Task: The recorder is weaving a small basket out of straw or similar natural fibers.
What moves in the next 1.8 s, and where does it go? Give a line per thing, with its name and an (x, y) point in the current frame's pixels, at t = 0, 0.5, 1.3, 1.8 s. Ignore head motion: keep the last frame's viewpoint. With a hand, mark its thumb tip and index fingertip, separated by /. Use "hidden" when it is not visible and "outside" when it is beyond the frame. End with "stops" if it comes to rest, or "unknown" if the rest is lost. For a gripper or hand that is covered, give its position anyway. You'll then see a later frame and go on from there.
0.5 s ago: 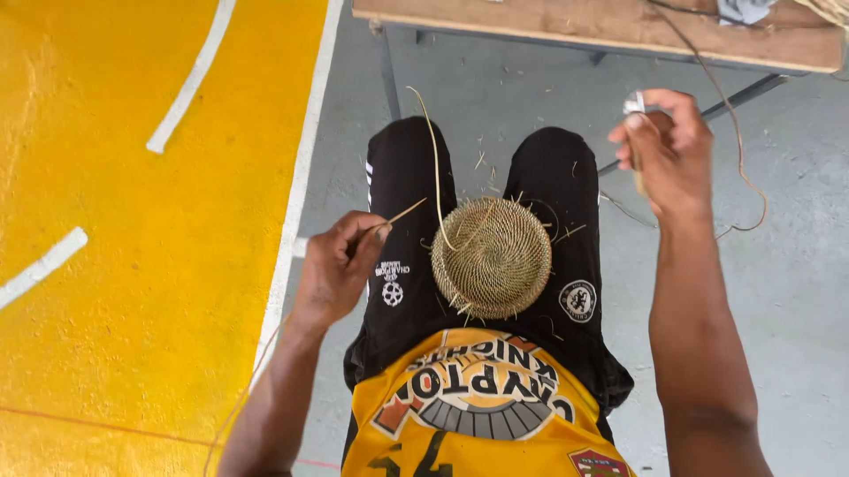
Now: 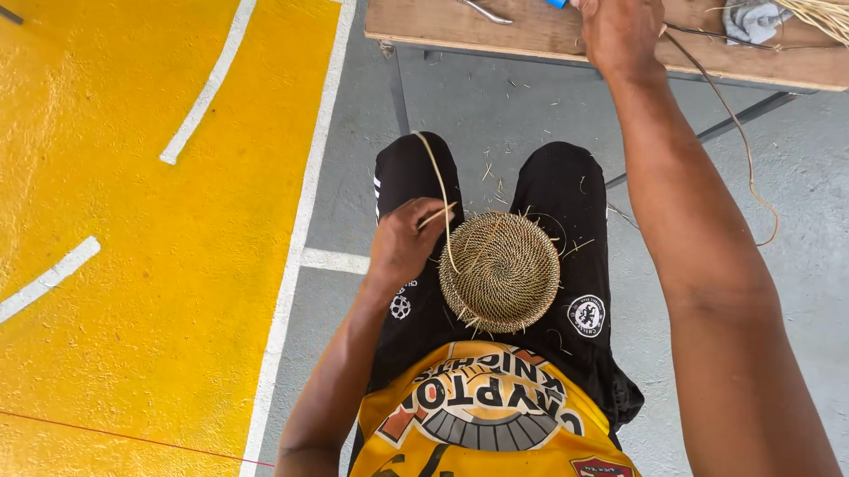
long loose straw strand: (435, 216) (375, 276) (372, 274) (373, 282)
basket's thin weaving strand: (442, 189) (442, 189) (470, 304) (606, 301)
left hand: (447, 215)/(443, 206) (478, 221)/(474, 212) (478, 232)/(477, 219) (486, 248)/(482, 233)

